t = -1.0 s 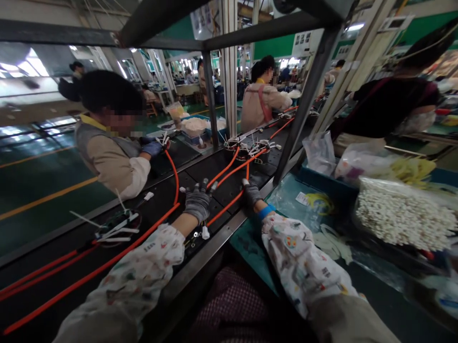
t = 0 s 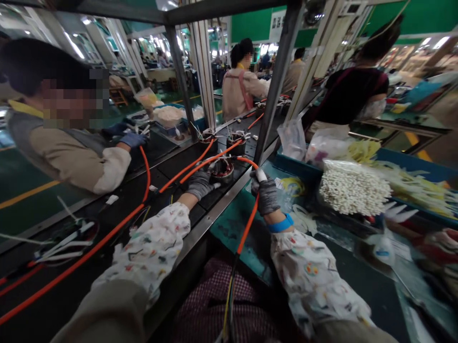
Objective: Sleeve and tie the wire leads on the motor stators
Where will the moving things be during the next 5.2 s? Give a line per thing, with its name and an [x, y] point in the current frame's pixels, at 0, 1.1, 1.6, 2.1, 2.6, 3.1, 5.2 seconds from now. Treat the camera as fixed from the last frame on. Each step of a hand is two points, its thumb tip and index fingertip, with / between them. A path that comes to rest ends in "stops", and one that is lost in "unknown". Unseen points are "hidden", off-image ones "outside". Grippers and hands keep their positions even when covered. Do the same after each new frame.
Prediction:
motor stator with orange cable: [223, 171] [254, 218] [276, 242] [271, 244] [276, 244] [274, 247] [286, 237]
left hand: [217, 184]/[212, 165] [260, 238]/[251, 227] [255, 252]/[262, 251] [255, 234]/[260, 248] [287, 265]/[302, 237] [301, 243]/[309, 240] [302, 194]/[292, 194]

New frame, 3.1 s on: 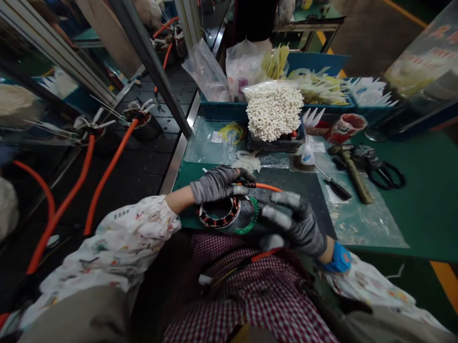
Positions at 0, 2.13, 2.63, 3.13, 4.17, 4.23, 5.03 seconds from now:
motor stator with orange cable: [220, 209] [214, 204] [215, 205] [216, 205] [217, 212] [221, 217] [228, 224]
left hand: [246, 189]/[252, 182] [239, 140]/[233, 144] [218, 140]/[221, 139] [217, 223]/[227, 215] [218, 236]/[217, 184] [219, 249]/[215, 193] [227, 245]/[212, 199]
right hand: [255, 221]/[251, 207] [223, 225]/[224, 217] [246, 206]/[241, 202] [259, 194]/[246, 188] [216, 231]/[209, 224] [219, 235]/[213, 231] [243, 239]/[233, 234]

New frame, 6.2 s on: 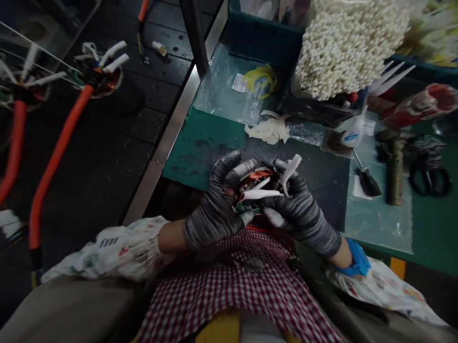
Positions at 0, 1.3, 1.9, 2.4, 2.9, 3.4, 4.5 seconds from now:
motor stator with orange cable: [255, 191] [238, 163] stops
white cable tie: hidden hidden hidden [265, 203] [255, 182] [245, 163] hidden
left hand: [252, 206]/[257, 165] [232, 190]/[240, 181] [234, 189]/[241, 180] [250, 188]/[242, 184] [248, 185]/[248, 183] [252, 187]/[248, 183] [252, 187]/[250, 179]
right hand: [264, 206]/[253, 194] [336, 99]/[350, 91] unknown

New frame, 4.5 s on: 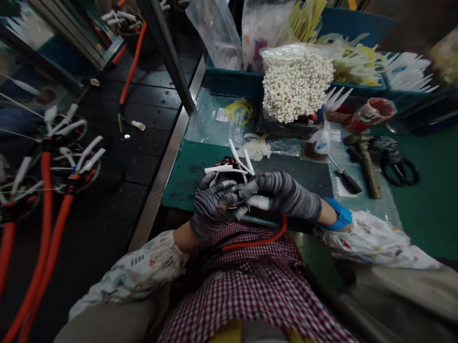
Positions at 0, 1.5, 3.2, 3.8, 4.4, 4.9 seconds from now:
white cable tie: hidden hidden [248, 215] [241, 169] [237, 208] [232, 190]
left hand: [247, 203]/[243, 196] [212, 197]/[224, 198] [235, 201]/[230, 199] stops

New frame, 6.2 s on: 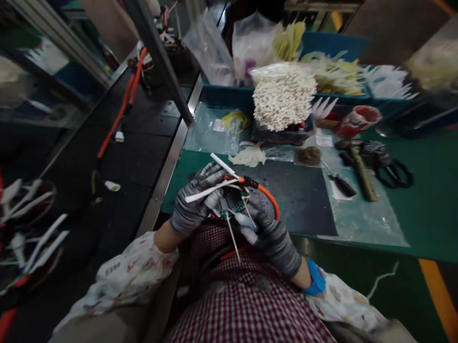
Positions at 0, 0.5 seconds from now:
motor stator with orange cable: [228, 197] [221, 217]
white cable tie: [233, 238] [236, 251]
white cable tie: [247, 209] [234, 226]
left hand: [221, 191]/[225, 173] [224, 222]/[230, 198]
right hand: [242, 226]/[237, 212] [238, 233]/[237, 224]

